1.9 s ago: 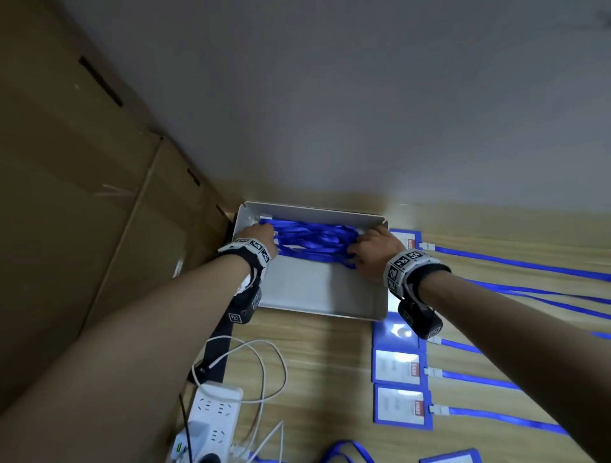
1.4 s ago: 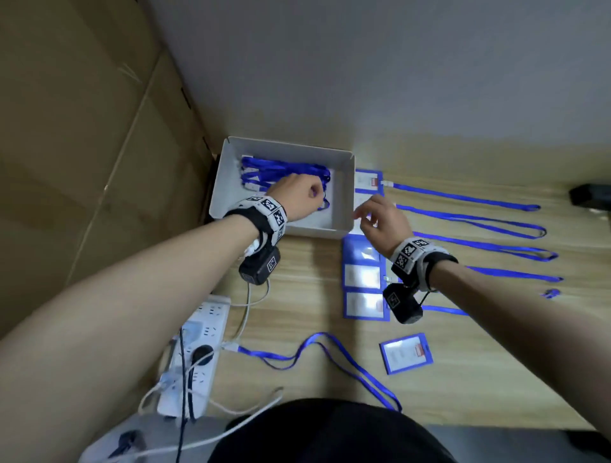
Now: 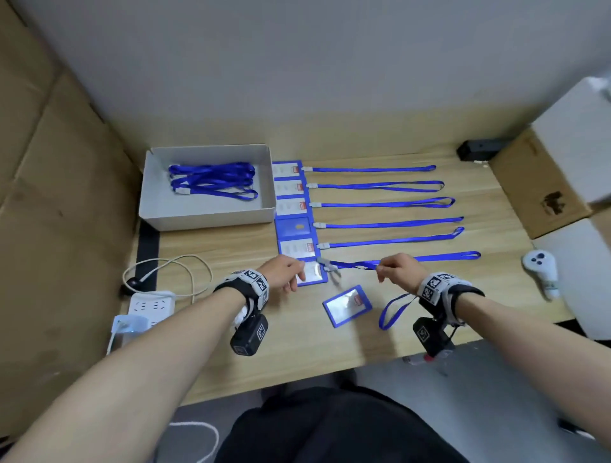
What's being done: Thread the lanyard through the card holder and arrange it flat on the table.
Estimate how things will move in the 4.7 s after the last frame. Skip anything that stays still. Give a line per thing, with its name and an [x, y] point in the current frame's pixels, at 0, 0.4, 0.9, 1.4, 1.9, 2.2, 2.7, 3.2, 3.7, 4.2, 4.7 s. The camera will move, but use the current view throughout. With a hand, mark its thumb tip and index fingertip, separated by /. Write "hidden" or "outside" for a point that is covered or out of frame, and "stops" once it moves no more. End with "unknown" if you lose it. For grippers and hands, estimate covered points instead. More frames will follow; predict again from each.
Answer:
blue lanyard with white clip: [393, 286] [423, 298] [430, 303] [452, 293] [449, 289] [435, 286] [406, 302] [413, 289] [417, 311] [417, 317] [412, 286]
blue card holder: [347, 305] [345, 305] [350, 305] [355, 305] [357, 304] [361, 308] [363, 304] [363, 304] [358, 303] [368, 302] [366, 272]
left hand: [302, 264]/[302, 282] [358, 279]/[360, 289] [393, 296]/[393, 303] [366, 292]/[367, 301] [355, 294]/[362, 295] [370, 285]/[366, 294] [372, 267]/[368, 273] [371, 257]/[373, 253] [363, 294]/[352, 278] [364, 298]/[363, 294] [363, 265]/[366, 263]
right hand: [380, 271]/[384, 284] [432, 283]/[433, 291] [448, 277]/[458, 296] [411, 285]/[415, 290] [391, 288]/[396, 287] [380, 301]/[383, 294] [379, 269]/[381, 274] [384, 253]/[386, 256] [395, 271]/[400, 280] [392, 284]/[392, 288] [378, 255]/[379, 259]

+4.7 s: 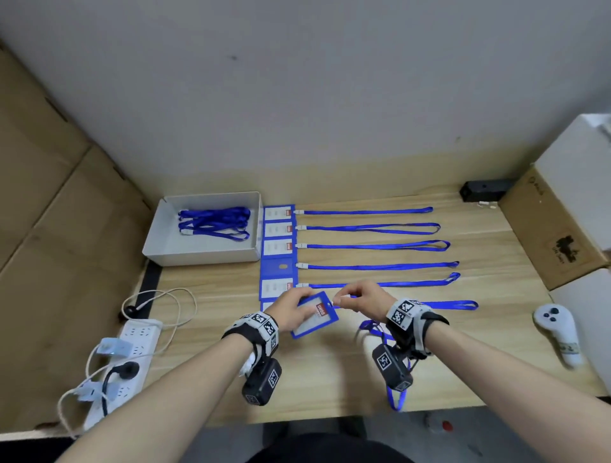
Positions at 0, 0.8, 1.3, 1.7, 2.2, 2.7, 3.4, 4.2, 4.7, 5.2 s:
blue lanyard with white clip: [374, 334] [361, 305] [347, 304] [332, 312] [345, 323] [345, 317] [394, 337] [383, 340] [379, 335] [375, 335]
blue card holder: [313, 315] [305, 254] [290, 259] [279, 287] [277, 335] [280, 338] stops
left hand: [317, 308]/[319, 306] [312, 248]/[308, 247] [300, 251]/[303, 246] [288, 282]/[282, 275] [265, 342]/[268, 326] [276, 362]/[287, 338] [286, 357]/[283, 346] [282, 358]/[290, 338] [283, 354]/[283, 334] [331, 349]/[333, 338]
right hand: [333, 298]/[334, 303] [330, 242]/[329, 247] [322, 260]/[313, 256] [307, 277]/[308, 289] [300, 332]/[303, 340] [315, 330]/[321, 343] [426, 331]/[431, 337] [334, 337]/[342, 351] [377, 330]/[386, 338] [375, 330]/[383, 337]

